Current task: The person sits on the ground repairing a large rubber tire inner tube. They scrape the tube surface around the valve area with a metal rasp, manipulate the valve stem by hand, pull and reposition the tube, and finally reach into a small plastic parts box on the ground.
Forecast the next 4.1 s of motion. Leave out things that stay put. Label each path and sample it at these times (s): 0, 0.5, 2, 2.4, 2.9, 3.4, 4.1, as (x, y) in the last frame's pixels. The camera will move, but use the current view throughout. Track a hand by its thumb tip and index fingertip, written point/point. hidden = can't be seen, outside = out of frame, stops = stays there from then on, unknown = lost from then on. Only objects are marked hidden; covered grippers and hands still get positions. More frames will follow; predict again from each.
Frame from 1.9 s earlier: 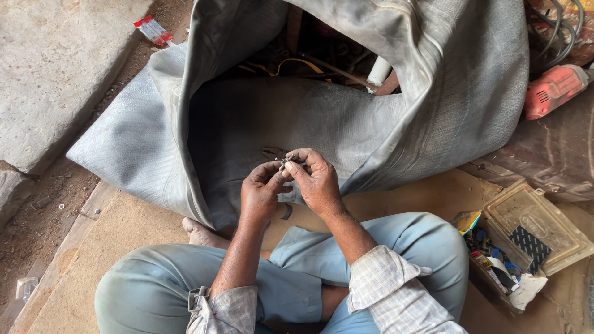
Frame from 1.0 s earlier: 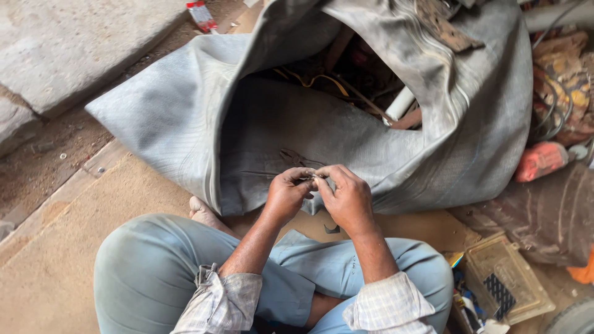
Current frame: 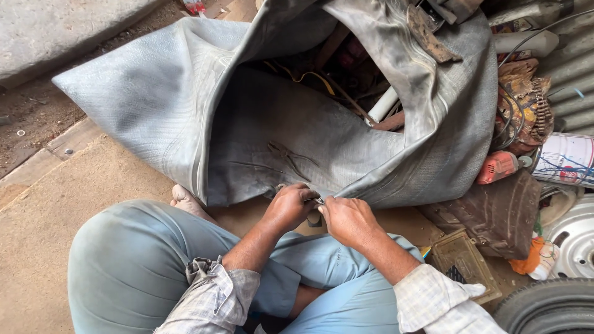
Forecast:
left hand: (317, 204)/(317, 196) (316, 207)/(314, 202) (315, 206)/(317, 199) (302, 199)/(300, 195) (293, 181)/(290, 180) stops
right hand: (322, 209)/(333, 211) (319, 211)/(329, 215) (321, 214)/(330, 191) (326, 213)/(319, 199) (321, 209)/(327, 212) (318, 210)/(324, 211) (314, 203)/(322, 209)

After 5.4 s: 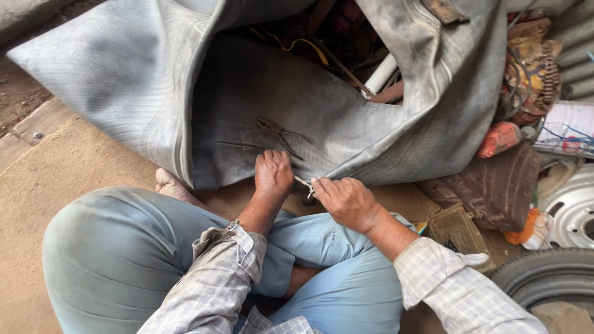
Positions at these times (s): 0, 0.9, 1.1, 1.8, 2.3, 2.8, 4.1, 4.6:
right hand: (317, 194)/(316, 178) (315, 192)/(314, 180) (316, 189)/(315, 180) (318, 191)/(315, 180) (311, 188)/(316, 189) (305, 183)/(314, 188) (317, 181)/(321, 171) (317, 190)/(314, 179)

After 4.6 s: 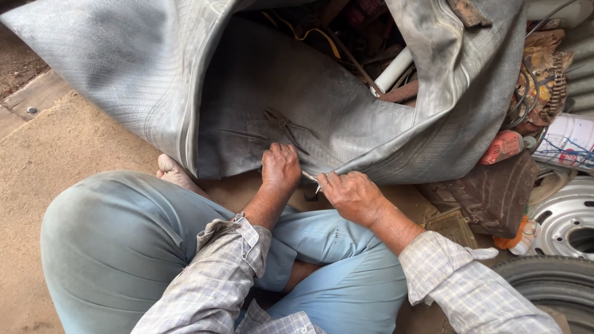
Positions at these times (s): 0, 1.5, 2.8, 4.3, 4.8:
small cross-shaped metal valve tool: (319, 183) (315, 179) (348, 150) (328, 155) (325, 155)
small metal valve stem: (307, 175) (307, 173) hidden (302, 157) (302, 157)
left hand: (290, 160)/(283, 156) (289, 158)/(283, 155) (311, 179)/(311, 173) (313, 160)/(307, 148) (311, 159)/(308, 152)
right hand: (328, 188)/(325, 177) (313, 184)/(324, 184) (346, 151)/(336, 161) (330, 156)/(321, 150) (327, 157)/(324, 153)

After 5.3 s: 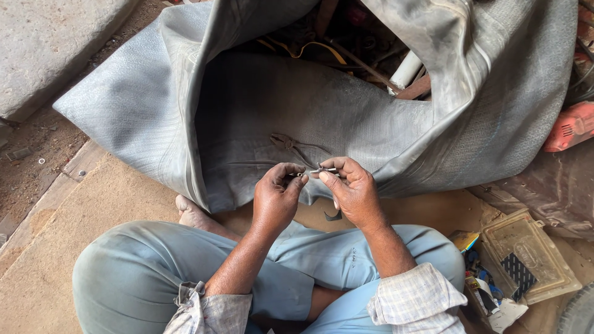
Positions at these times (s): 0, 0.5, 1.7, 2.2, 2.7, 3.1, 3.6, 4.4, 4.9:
small cross-shaped metal valve tool: (321, 170) (319, 171) (315, 171) (314, 171) (314, 172) (311, 173) (301, 179) (302, 175) (303, 175)
right hand: (324, 174)/(322, 167) (326, 171)/(319, 167) (321, 173)/(317, 167) (321, 173)/(316, 167) (322, 173)/(316, 167) (317, 177)/(313, 168) (308, 185)/(303, 176) (309, 183)/(304, 171) (309, 184)/(307, 173)

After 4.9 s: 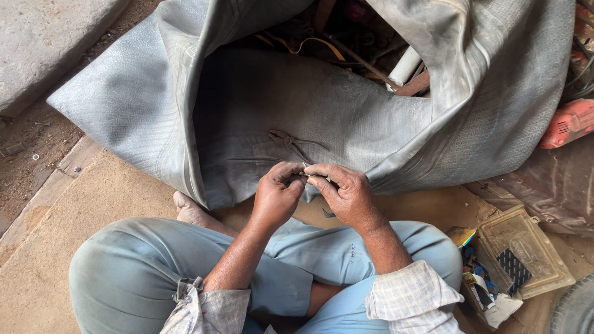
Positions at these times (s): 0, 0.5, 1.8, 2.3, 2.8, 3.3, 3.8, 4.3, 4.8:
small metal valve stem: (297, 175) (300, 174) (298, 173) (295, 170) (291, 166) (289, 166) stops
left hand: (304, 179)/(305, 170) (310, 178)/(307, 172) (315, 174)/(309, 173) (310, 173)/(292, 157) (298, 166)/(284, 154) (300, 165)/(284, 153) (299, 166)/(283, 153) (302, 169)/(284, 154) (302, 169)/(289, 156)
right hand: (311, 180)/(309, 169) (317, 183)/(317, 152) (309, 200)/(304, 158) (302, 195)/(305, 159) (296, 186)/(303, 157) (293, 181)/(307, 164) (295, 178)/(307, 168) (301, 171)/(308, 177) (300, 189)/(294, 155)

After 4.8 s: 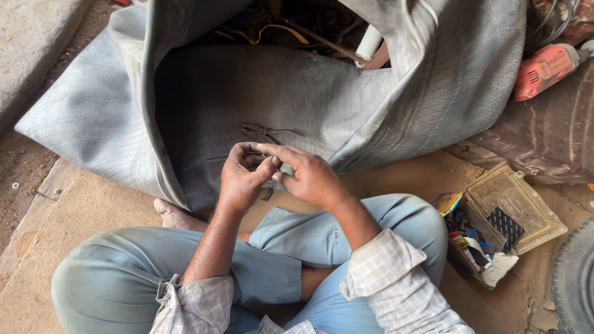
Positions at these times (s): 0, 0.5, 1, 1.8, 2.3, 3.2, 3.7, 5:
small cross-shaped metal valve tool: (271, 159) (275, 161) (281, 157) (269, 158) (265, 156) (275, 162) (276, 160) (295, 144)
small metal valve stem: (260, 159) (262, 160) (265, 158) (257, 157) (255, 155) (263, 158) (263, 159) (270, 165)
left hand: (274, 157)/(262, 147) (278, 158)/(262, 147) (280, 159)/(259, 146) (277, 159)/(260, 147) (276, 159)/(259, 147) (276, 160)/(259, 146) (276, 159)/(257, 145) (241, 148)/(259, 150)
right hand: (273, 178)/(261, 144) (273, 180)/(265, 150) (273, 168)/(283, 153) (276, 160)/(284, 167) (272, 162)/(282, 166) (275, 183)/(265, 149) (274, 177)/(274, 153) (297, 143)/(294, 142)

